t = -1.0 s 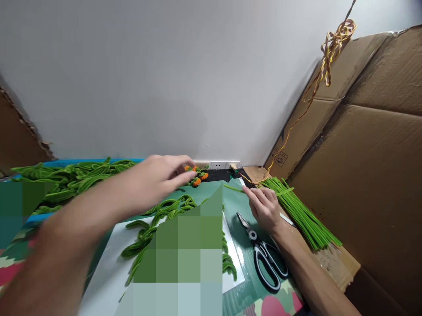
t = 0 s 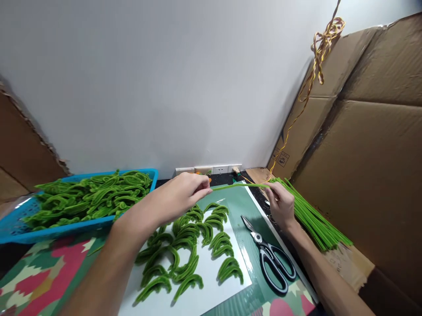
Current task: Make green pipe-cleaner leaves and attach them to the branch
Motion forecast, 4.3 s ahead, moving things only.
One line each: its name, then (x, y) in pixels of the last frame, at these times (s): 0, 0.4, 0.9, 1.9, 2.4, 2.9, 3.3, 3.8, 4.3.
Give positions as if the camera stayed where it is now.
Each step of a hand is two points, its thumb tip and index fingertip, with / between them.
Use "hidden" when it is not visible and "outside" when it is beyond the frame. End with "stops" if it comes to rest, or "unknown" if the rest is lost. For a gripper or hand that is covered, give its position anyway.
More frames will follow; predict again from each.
green pipe cleaner: (241, 184) (248, 141) (247, 150) (240, 165) (244, 171) (247, 168) (244, 172) (252, 164) (243, 166)
left hand: (213, 188)/(202, 200) (217, 178)/(210, 192) (242, 185)/(237, 198) (252, 199)/(250, 203) (255, 215)/(252, 215) (262, 208)/(256, 210) (251, 186)/(243, 192) (223, 169)/(219, 182) (189, 172)/(194, 154)
right hand: (265, 187)/(260, 187) (263, 150)/(240, 155) (251, 142)/(241, 134) (238, 154)/(232, 141) (246, 139)/(233, 139) (248, 136)/(242, 139) (246, 138)/(237, 142) (255, 133)/(246, 135) (245, 140)/(236, 142)

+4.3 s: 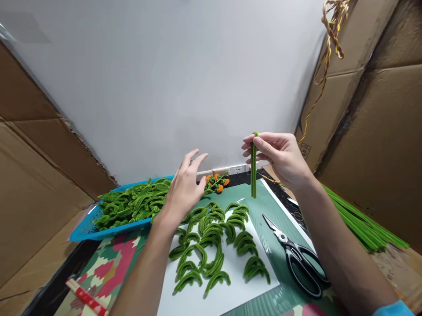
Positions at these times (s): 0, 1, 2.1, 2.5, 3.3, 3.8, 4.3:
green pipe cleaner: (254, 165) (252, 175) (257, 175) (259, 176) (263, 180) (262, 180) (257, 176)
left hand: (206, 174)/(208, 157) (269, 194)/(265, 203) (278, 204)/(270, 204) (279, 210)/(271, 207) (287, 212)/(276, 212) (288, 209)/(275, 211) (275, 200)/(272, 208)
right hand: (252, 139)/(244, 142) (251, 138)/(243, 145) (257, 131)/(251, 139) (256, 130)/(252, 139) (259, 127)/(255, 142) (261, 128)/(255, 142) (259, 131)/(247, 145)

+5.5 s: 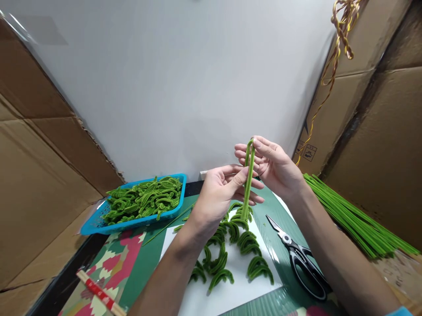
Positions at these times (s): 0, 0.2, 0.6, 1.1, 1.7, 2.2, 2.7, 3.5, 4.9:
green pipe cleaner: (249, 178) (251, 182) (253, 182) (254, 185) (255, 186) (255, 190) (256, 179) (247, 176) (257, 157)
left hand: (257, 165)/(258, 175) (258, 168)/(261, 179) (260, 168)/(263, 180) (269, 183)/(265, 183) (270, 188)/(265, 186) (272, 194)/(264, 201) (269, 180)/(267, 182) (262, 182)/(257, 187) (228, 167)/(226, 178)
right hand: (253, 140)/(251, 143) (252, 143)/(248, 140) (252, 145)/(245, 141) (250, 148)/(243, 144) (255, 143)/(248, 146) (249, 146)/(245, 150) (255, 138)/(253, 140) (247, 148)/(243, 154) (258, 137)/(257, 134)

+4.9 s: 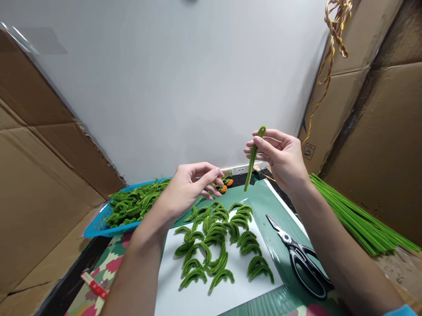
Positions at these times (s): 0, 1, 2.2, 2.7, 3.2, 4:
green pipe cleaner: (253, 158) (252, 155) (225, 156) (228, 177) (244, 152) (239, 157)
left hand: (225, 168)/(224, 179) (243, 187)/(243, 188) (210, 155)/(203, 158) (220, 159)/(219, 162) (208, 150)/(234, 156) (232, 160)/(234, 167)
right hand: (253, 139)/(253, 135) (254, 138)/(257, 136) (241, 156)/(245, 154) (224, 182)/(229, 187) (238, 156)/(239, 155) (229, 161)/(238, 168)

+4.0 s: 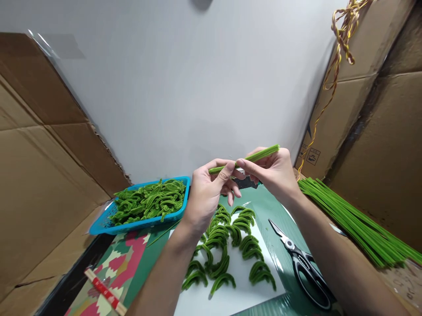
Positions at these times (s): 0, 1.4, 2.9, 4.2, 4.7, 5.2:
green pipe cleaner: (245, 160) (230, 162) (231, 171) (231, 175) (232, 176) (233, 178)
left hand: (238, 162)/(240, 169) (222, 155)/(219, 173) (232, 172)/(227, 179) (237, 173)/(231, 180) (233, 173)/(230, 181) (238, 178)/(233, 181)
right hand: (235, 164)/(243, 170) (239, 162)/(236, 162) (237, 174)/(237, 183) (238, 180)/(231, 179) (238, 177)/(229, 178) (237, 180)/(233, 181)

